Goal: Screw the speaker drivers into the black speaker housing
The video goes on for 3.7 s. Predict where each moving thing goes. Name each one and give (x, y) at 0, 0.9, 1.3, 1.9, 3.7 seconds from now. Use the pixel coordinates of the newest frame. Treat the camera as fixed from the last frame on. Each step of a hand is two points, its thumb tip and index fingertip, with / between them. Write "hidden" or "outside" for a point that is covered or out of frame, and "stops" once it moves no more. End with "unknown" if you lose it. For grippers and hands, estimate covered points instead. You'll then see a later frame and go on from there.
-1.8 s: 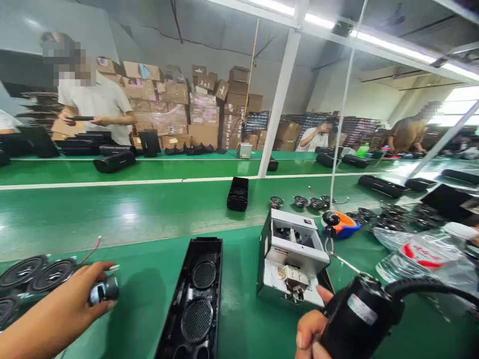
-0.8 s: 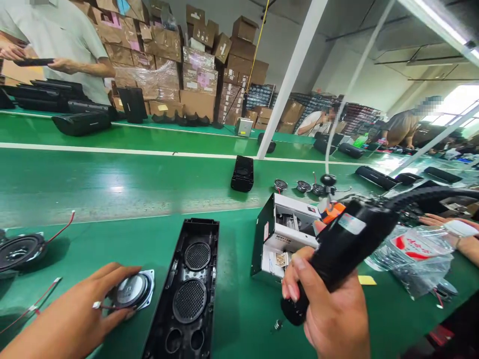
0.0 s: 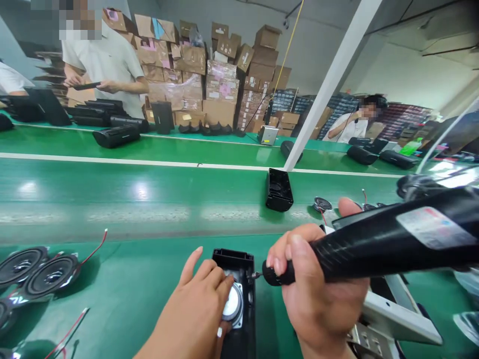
black electric screwdriver: (382, 242) (316, 220) (309, 223) (305, 229) hidden
silver-backed speaker driver with red wire: (229, 304) (230, 290) (231, 291) (235, 290) (248, 339)
left hand: (218, 322)/(236, 285) (220, 309)/(237, 273) (217, 306)/(236, 274) (221, 303)/(241, 274) (232, 344)/(253, 300)
right hand: (297, 231)/(348, 197) (260, 230)/(291, 202) (257, 234)/(271, 226) (251, 242)/(266, 231) unknown

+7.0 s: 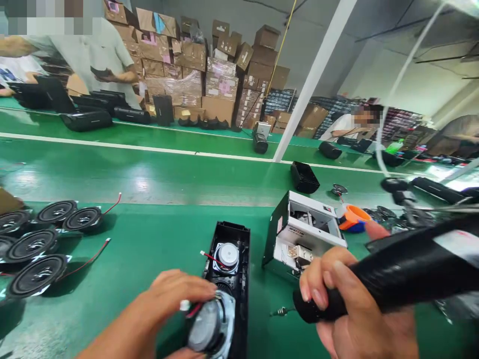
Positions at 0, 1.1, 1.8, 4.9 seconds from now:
black electric screwdriver: (397, 267) (314, 242) (304, 242) hidden
silver-backed speaker driver with red wire: hidden (223, 297) (223, 302) (235, 289)
right hand: (332, 256)/(368, 224) (266, 241)/(288, 217) (260, 245)/(278, 220) unknown

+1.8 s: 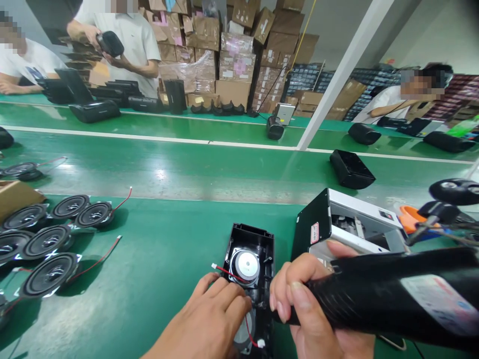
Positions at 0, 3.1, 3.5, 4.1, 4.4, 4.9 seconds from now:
black electric screwdriver: (389, 294) hidden outside hidden hidden outside
black speaker housing: (247, 297) (247, 297) (237, 294) (195, 289) (234, 323) (241, 324)
silver-backed speaker driver with red wire: (245, 266) (245, 266) (221, 282) (187, 304) (227, 358) (236, 357)
silver-backed speaker driver with red wire: (241, 327) (254, 311) (246, 306) (226, 274) (237, 290) (242, 296)
left hand: (216, 343)/(250, 315) (258, 308)/(260, 307) (275, 280)/(284, 282) (196, 258)/(204, 257) (210, 304)/(221, 251) unknown

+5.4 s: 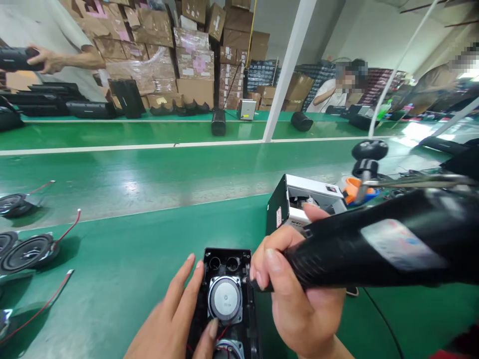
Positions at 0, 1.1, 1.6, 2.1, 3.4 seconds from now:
black electric screwdriver: (374, 244) outside hidden hidden (283, 216)
left hand: (198, 308)/(204, 260) (295, 211)/(300, 214) (238, 245)/(249, 239) (217, 333)/(238, 273) (200, 338)/(219, 276)
right hand: (270, 250)/(290, 228) (404, 274)/(447, 254) unknown

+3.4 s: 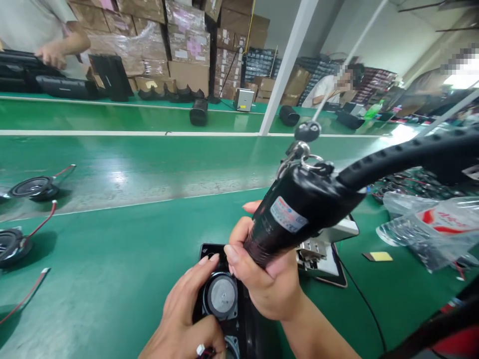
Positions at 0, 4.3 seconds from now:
left hand: (193, 335)/(214, 272) (203, 304)/(214, 321)
right hand: (226, 250)/(247, 212) (427, 266)/outside

